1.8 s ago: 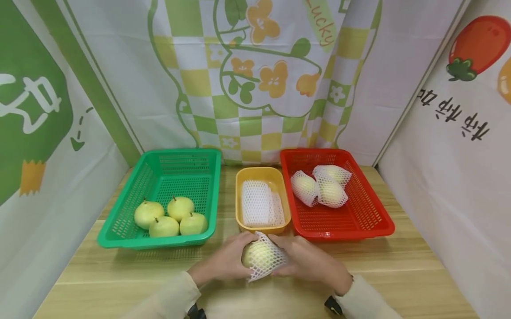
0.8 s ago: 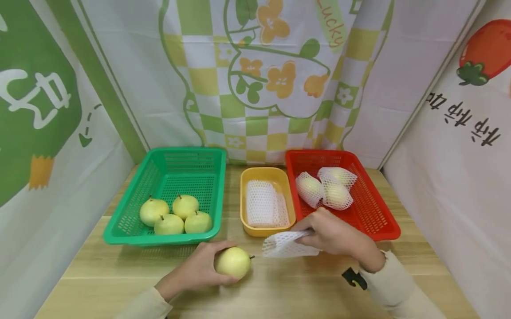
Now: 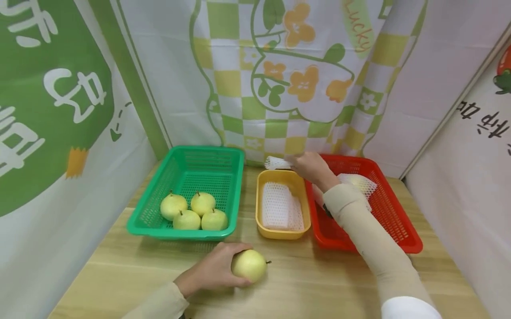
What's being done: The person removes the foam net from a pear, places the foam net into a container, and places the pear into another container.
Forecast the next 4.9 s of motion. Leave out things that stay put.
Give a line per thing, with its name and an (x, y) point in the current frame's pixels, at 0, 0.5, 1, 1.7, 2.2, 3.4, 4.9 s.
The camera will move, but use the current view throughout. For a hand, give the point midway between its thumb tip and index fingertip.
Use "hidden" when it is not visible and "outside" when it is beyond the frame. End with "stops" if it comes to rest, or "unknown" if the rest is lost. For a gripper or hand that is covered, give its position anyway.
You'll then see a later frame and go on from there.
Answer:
yellow pear: (250, 266) (250, 266) (251, 266) (252, 269) (244, 259) (186, 181) hidden
white foam net: (279, 163) (278, 182) (285, 185) stops
left hand: (246, 263) (247, 264) (247, 263) (246, 269) (243, 257) (187, 179) (209, 178)
right hand: (282, 163) (276, 182) (282, 178) (295, 217) (298, 226) (299, 225) unknown

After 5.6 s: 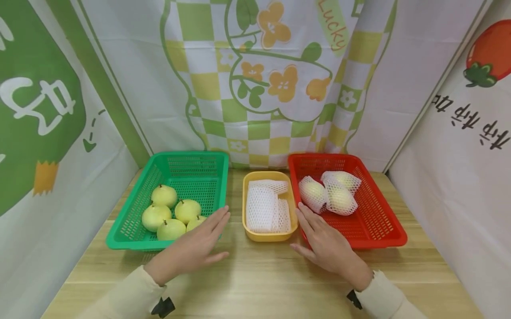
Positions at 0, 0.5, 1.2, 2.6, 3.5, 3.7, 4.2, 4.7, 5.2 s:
yellow pear: (341, 201) (341, 201) (342, 201) hidden (282, 244) (275, 256) (270, 270) (273, 270) (273, 267)
white foam net: (342, 202) (342, 202) (342, 202) hidden (275, 244) (270, 256) (264, 269) (269, 269) (269, 267)
right hand: (286, 227) (293, 215) (332, 198) unknown

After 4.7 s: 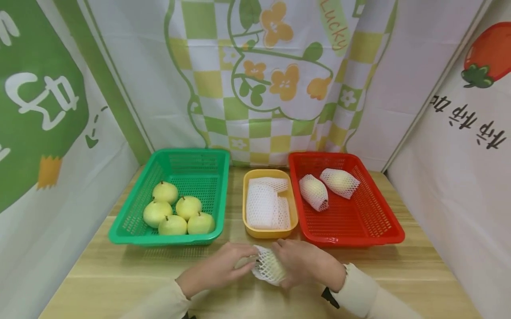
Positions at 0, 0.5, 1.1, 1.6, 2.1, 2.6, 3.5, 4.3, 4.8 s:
yellow pear: (273, 266) (273, 263) (269, 265) (264, 265) (256, 263) (245, 260) (243, 263) stops
white foam net: (269, 265) (269, 263) (268, 266) (267, 266) (264, 264) (272, 263) (271, 159) (264, 181) (264, 186)
left hand: (252, 258) (267, 263) (260, 265) (258, 265) (248, 261) (245, 259) (240, 260) stops
right hand: (270, 266) (264, 262) (267, 262) (276, 270) (259, 266) (275, 264) (275, 166) (267, 185) (266, 191)

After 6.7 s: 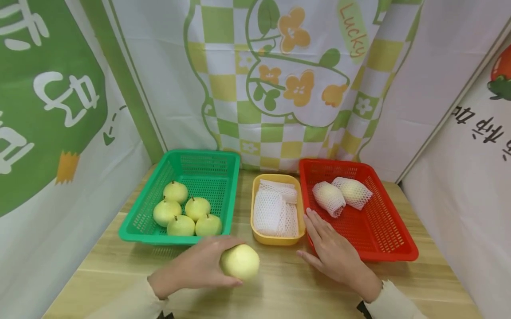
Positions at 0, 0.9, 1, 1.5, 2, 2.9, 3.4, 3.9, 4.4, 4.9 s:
yellow pear: (240, 262) (190, 170) (189, 169) (189, 173) (185, 177) stops
left hand: (239, 260) (188, 174) (186, 173) (185, 173) (184, 177) (211, 190) (225, 234) (229, 238) stops
right hand: (293, 233) (293, 232) (292, 232) (294, 231) (294, 231) (294, 231) (294, 232) (294, 232) (314, 189) (312, 194)

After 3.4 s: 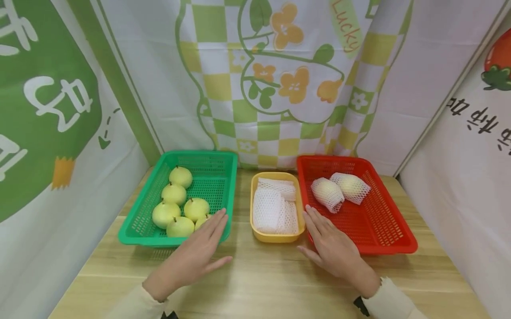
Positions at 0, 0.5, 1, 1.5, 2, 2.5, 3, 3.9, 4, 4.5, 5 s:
yellow pear: (327, 193) (327, 193) (326, 192) (325, 191) (322, 187) (312, 170) (284, 235) (279, 271) stops
white foam net: (328, 195) (328, 195) (326, 195) (325, 192) (322, 188) (309, 170) (281, 234) (278, 271) (280, 272) (280, 267) (283, 268)
right hand: (293, 229) (293, 229) (311, 186) (310, 192) (313, 188) (299, 172) (272, 232) (271, 267) (274, 265) (280, 263) (280, 263)

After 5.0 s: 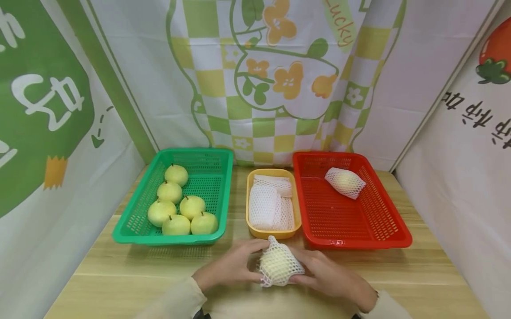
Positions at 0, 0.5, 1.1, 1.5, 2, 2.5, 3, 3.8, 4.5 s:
yellow pear: (276, 264) (273, 266) (258, 265) (256, 269) (245, 268) (244, 269) (243, 271) stops
white foam net: (279, 264) (281, 265) (281, 264) (275, 267) (294, 262) (290, 181) (273, 164) (267, 188) (274, 187)
left hand: (263, 258) (269, 259) (257, 261) (257, 265) (243, 263) (241, 264) (240, 265) stops
right hand: (276, 260) (276, 262) (283, 263) (266, 265) (286, 257) (285, 183) (270, 165) (268, 196) (276, 181)

